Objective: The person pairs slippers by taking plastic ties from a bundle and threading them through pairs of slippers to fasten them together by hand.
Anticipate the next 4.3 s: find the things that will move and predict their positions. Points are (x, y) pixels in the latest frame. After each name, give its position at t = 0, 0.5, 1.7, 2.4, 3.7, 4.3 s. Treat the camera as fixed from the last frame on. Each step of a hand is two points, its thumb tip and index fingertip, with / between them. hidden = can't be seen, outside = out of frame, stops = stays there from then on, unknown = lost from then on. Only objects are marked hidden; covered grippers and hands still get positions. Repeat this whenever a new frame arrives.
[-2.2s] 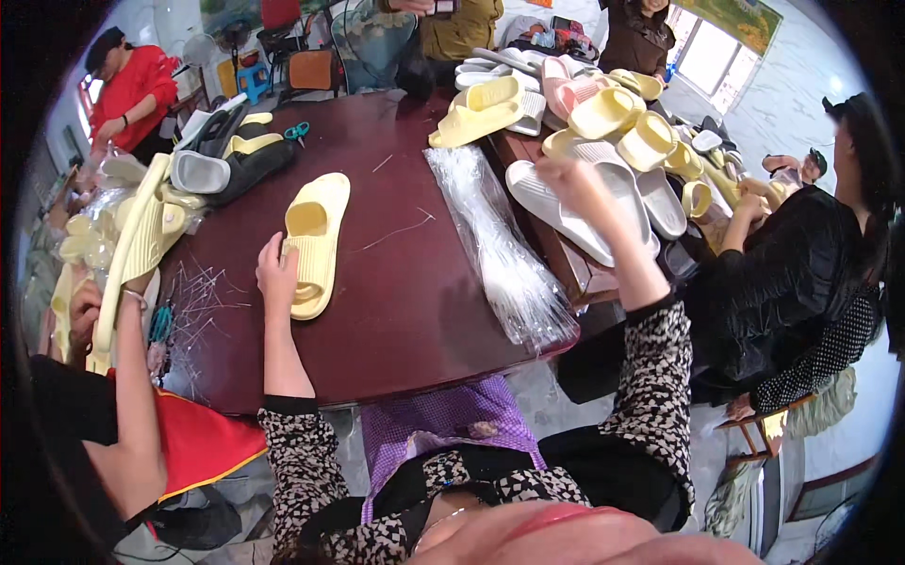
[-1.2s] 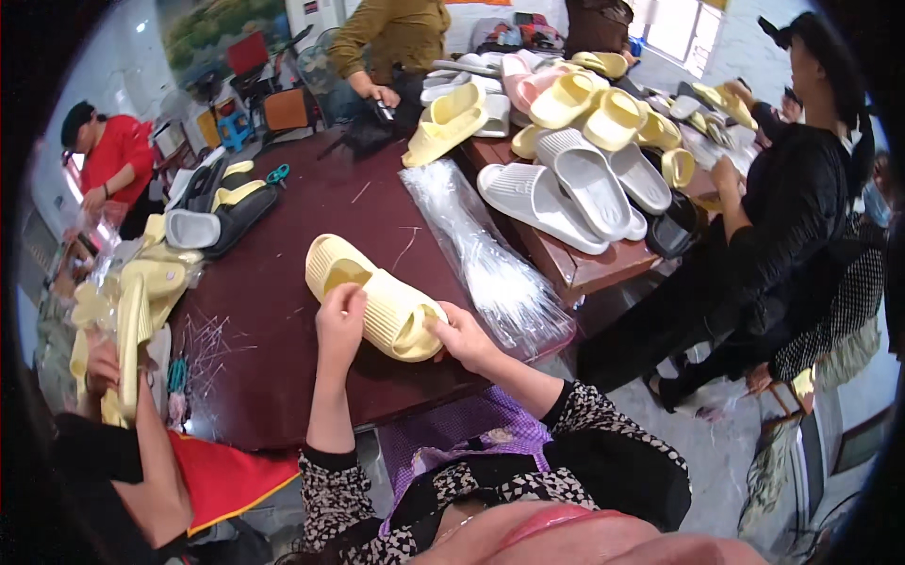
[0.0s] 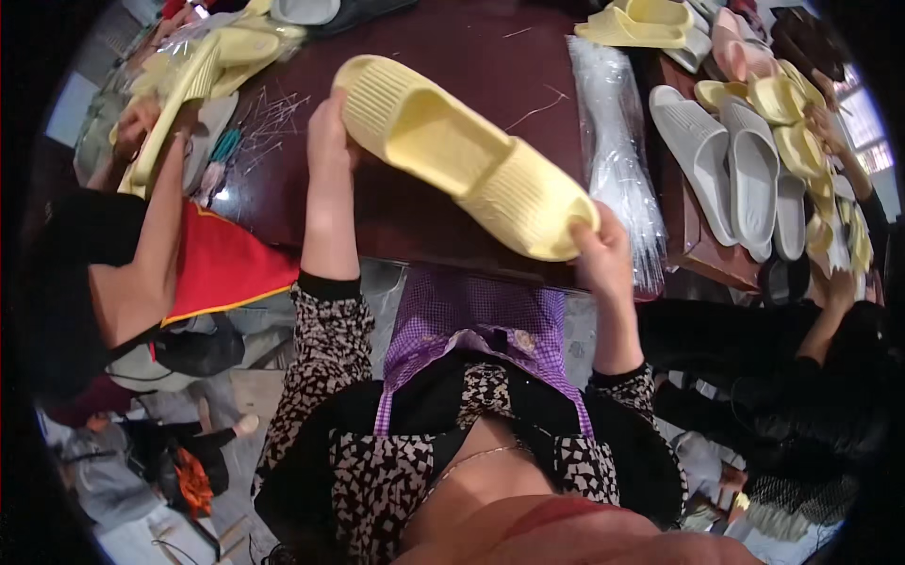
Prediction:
yellow slipper: (413, 124) (375, 169) (444, 172) stops
yellow slipper: (520, 198) (598, 228) (526, 199) stops
thin clear plastic tie: hidden hidden (642, 286) (633, 345) (629, 352) (540, 263)
left hand: (336, 90)/(350, 88) (347, 77)/(362, 77) (518, 239)/(526, 226) (617, 315)/(629, 306) (583, 338)/(591, 331) (509, 277)/(510, 273)
right hand: (573, 224)/(572, 204) (657, 151)/(655, 136) (651, 286)/(656, 283) (645, 378)/(652, 376) (711, 347)/(710, 336) (574, 224)/(580, 233)

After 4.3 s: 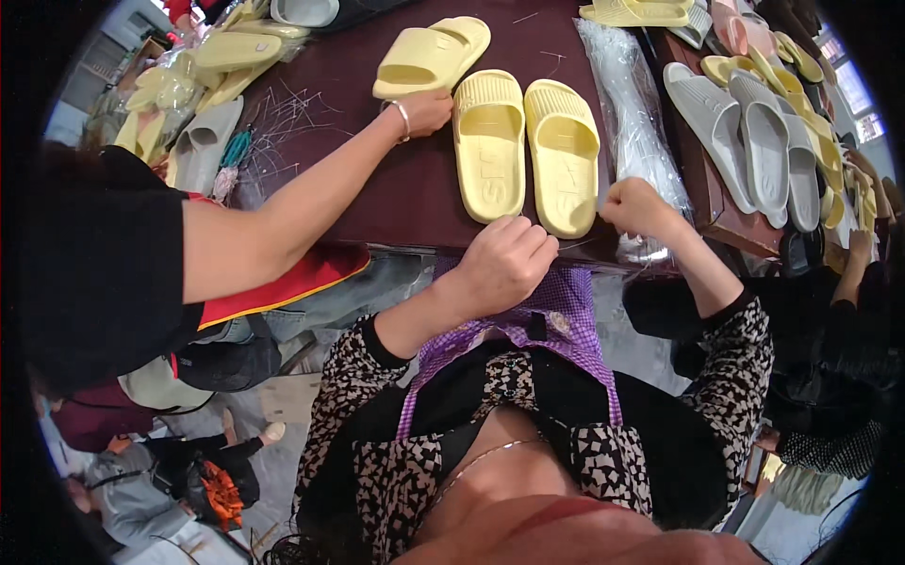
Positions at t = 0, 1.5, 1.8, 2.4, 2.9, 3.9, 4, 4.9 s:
yellow slipper: (489, 144) (483, 154) (486, 152) (487, 145) (482, 147) (464, 183) stops
thin clear plastic tie: (577, 243) (534, 62) (477, 73) (469, 68) (517, 65) (503, 72) (503, 72) (495, 85)
left hand: (546, 253)/(547, 247) (501, 131)/(503, 129) (502, 129)/(505, 124) (502, 122)/(507, 116) (497, 146)/(504, 131) (500, 70)/(501, 74) (498, 70)/(501, 73) (489, 77)/(493, 83)
right hand: (607, 205)/(613, 215) (539, 72)/(544, 71) (479, 68)/(479, 66) (468, 64)/(468, 64) (524, 47)/(521, 47) (509, 82)/(506, 80) (508, 83)/(506, 80) (502, 88)/(499, 84)

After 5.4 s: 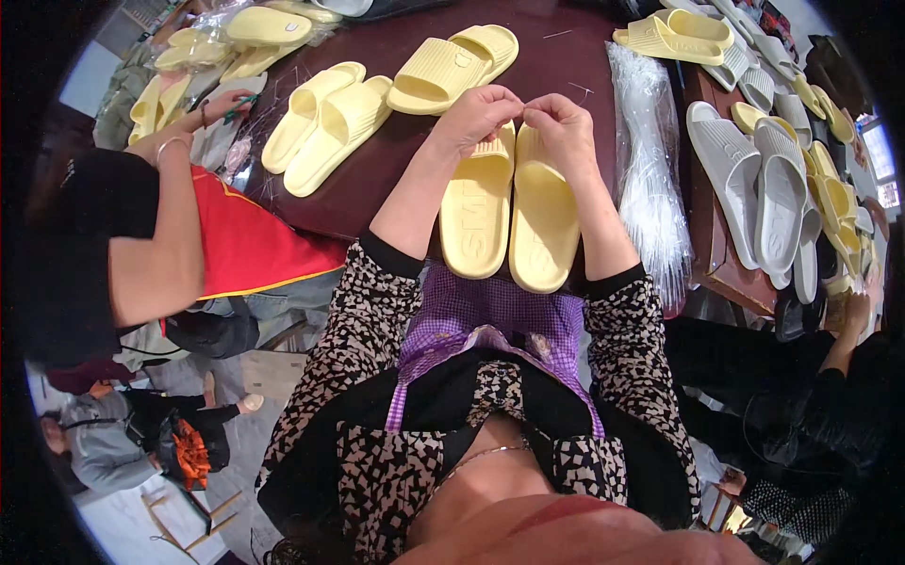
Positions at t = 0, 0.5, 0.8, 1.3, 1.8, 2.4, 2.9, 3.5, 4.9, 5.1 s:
yellow slipper: (477, 198) (477, 198) (494, 191) (780, 114) (762, 140) (762, 140) hidden hidden hidden hidden
yellow slipper: (544, 209) (522, 191) (557, 193) (798, 160) (789, 169) (789, 169) hidden hidden hidden hidden
yellow slipper: (434, 78) (434, 78) (434, 78) (471, 88) (443, 108) (481, 164) (429, 170) (471, 181) stops
yellow slipper: (485, 49) (485, 49) (485, 49) (513, 67) (492, 82) (575, 133) (646, 182) (557, 188) stops
thin clear plastic tie: hidden hidden hidden hidden hidden hidden hidden hidden (632, 347) (656, 360)
left hand: (521, 106)/(523, 109) (416, 113)/(417, 104) (420, 121)/(418, 115) (417, 111)/(423, 116) (410, 121)/(417, 114) (433, 183)/(444, 167) (326, 148)/(330, 137) (442, 112)/(443, 102) (625, 308)/(636, 300) (618, 325)/(624, 321)
right hand: (529, 110)/(528, 107) (524, 197)/(521, 183) (537, 176)/(542, 178) (791, 117)/(795, 111) (649, 158)/(644, 148) (638, 129)/(627, 132) (727, 124)/(719, 120) (699, 223)/(701, 219) (644, 372)/(646, 379) (672, 412)/(672, 416)

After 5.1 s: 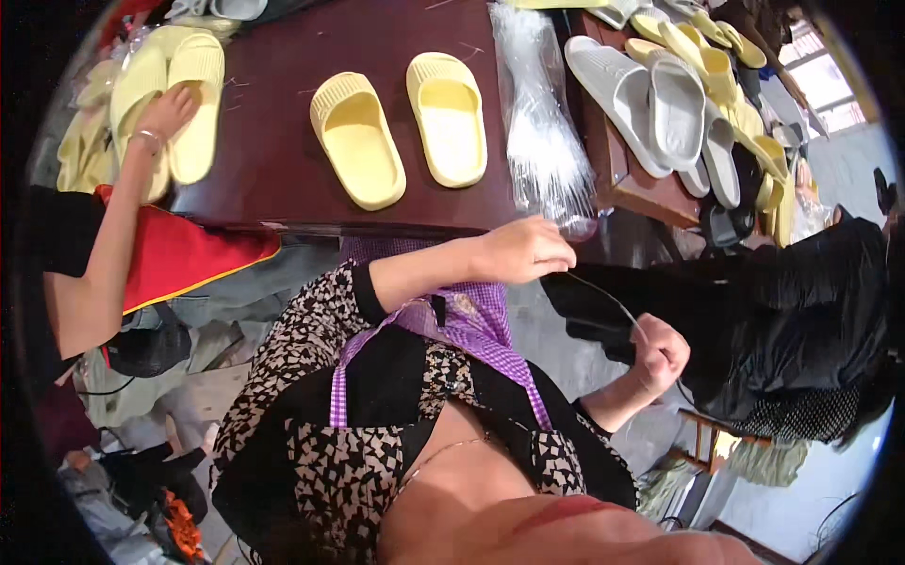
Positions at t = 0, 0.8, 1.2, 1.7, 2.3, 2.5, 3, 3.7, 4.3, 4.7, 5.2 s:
thin clear plastic tie: (611, 298) (520, 203) (484, 196) (487, 227) (472, 227) (451, 180) (440, 144) (440, 146) (398, 94) (397, 89) (399, 64)
left hand: (560, 271)/(565, 266) (468, 197)/(469, 189) (460, 202)/(460, 193) (442, 244)/(448, 227) (437, 241)/(438, 231) (426, 193)/(421, 188) (417, 160)/(409, 159) (419, 153)/(413, 148) (426, 154)/(421, 148) (422, 150)/(418, 146) (390, 80)/(390, 65)
right hand: (645, 347)/(643, 351) (603, 145)/(614, 107) (524, 177)/(514, 144) (526, 227)/(521, 211) (510, 220)/(512, 215) (483, 170)/(486, 169) (477, 126)/(471, 125) (466, 69)/(473, 70) (381, 83)/(381, 83) (387, 80)/(391, 80) (408, 64)/(401, 67)

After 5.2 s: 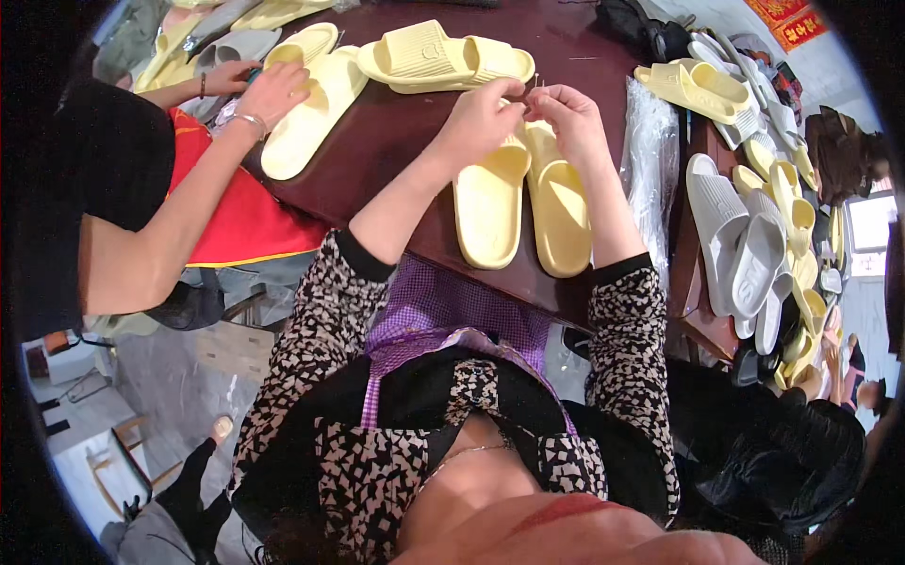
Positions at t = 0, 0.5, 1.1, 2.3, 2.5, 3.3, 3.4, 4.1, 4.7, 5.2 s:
yellow slipper: (489, 191) (489, 191) (489, 191) (489, 191) (489, 191) (724, 149) (773, 176) (760, 162) hidden hidden
yellow slipper: (557, 198) (557, 198) (557, 198) (557, 198) (560, 197) (752, 177) (789, 208) (784, 195) hidden hidden
yellow slipper: (420, 56) (420, 56) (420, 56) (420, 56) (423, 48) (414, 57) (418, 55) (455, 68) (494, 93) (438, 48)
yellow slipper: (492, 65) (492, 65) (492, 65) (492, 65) (498, 59) (475, 61) (486, 62) (540, 75) (591, 126) (589, 129)
left hand: (516, 109)/(521, 95) (531, 98)/(535, 100) (519, 98)/(523, 106) (507, 95)/(512, 95) (444, 71)/(445, 64) (398, 72)/(406, 83) (399, 66)/(408, 79) (414, 85)/(438, 93) (451, 104)/(470, 108) (373, 73)/(394, 62)
right hand: (536, 99)/(528, 98) (549, 99)/(541, 96) (536, 105)/(531, 102) (549, 105)/(547, 98) (554, 184)/(547, 164) (746, 134)/(740, 139) (803, 149)/(802, 147) (635, 155)/(630, 147) (631, 140)/(621, 147) (703, 161)/(686, 158)

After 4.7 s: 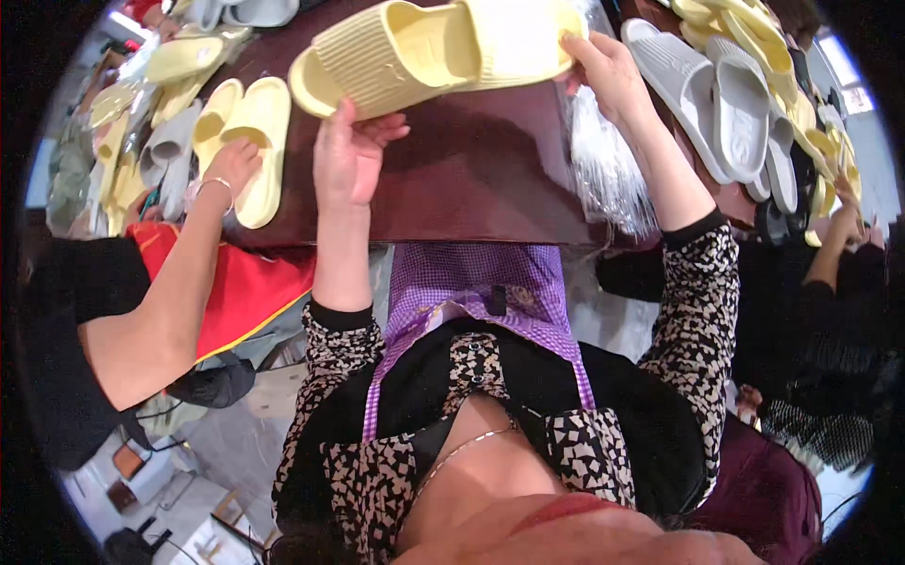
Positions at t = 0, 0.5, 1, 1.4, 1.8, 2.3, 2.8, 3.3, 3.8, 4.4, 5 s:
yellow slipper: (379, 62) (296, 53) (389, 126) (387, 135) stops
yellow slipper: (509, 40) (506, 46) (526, 127) (484, 128) stops
thin clear plastic tie: hidden hidden hidden hidden (633, 228) (654, 240) (681, 264) (678, 234) (685, 237) (689, 251) (707, 302)
left hand: (339, 100)/(365, 88) (239, 128)/(259, 96) (321, 69)/(336, 64) (350, 89)/(338, 74) (531, 151)/(534, 118) (611, 202)/(628, 175) (621, 190)/(626, 183) (626, 185)/(626, 179) (602, 182)/(616, 144) (605, 179)/(619, 133) (601, 176)/(613, 136)
right hand: (563, 38)/(555, 48) (660, 34)/(638, 37) (594, 42)/(588, 37) (686, 170)/(685, 159) (650, 223)/(655, 221) (668, 256)/(669, 258) (701, 310)/(700, 302) (651, 190)/(655, 169) (680, 234)/(673, 210) (720, 270)/(717, 243) (762, 365)/(768, 351)

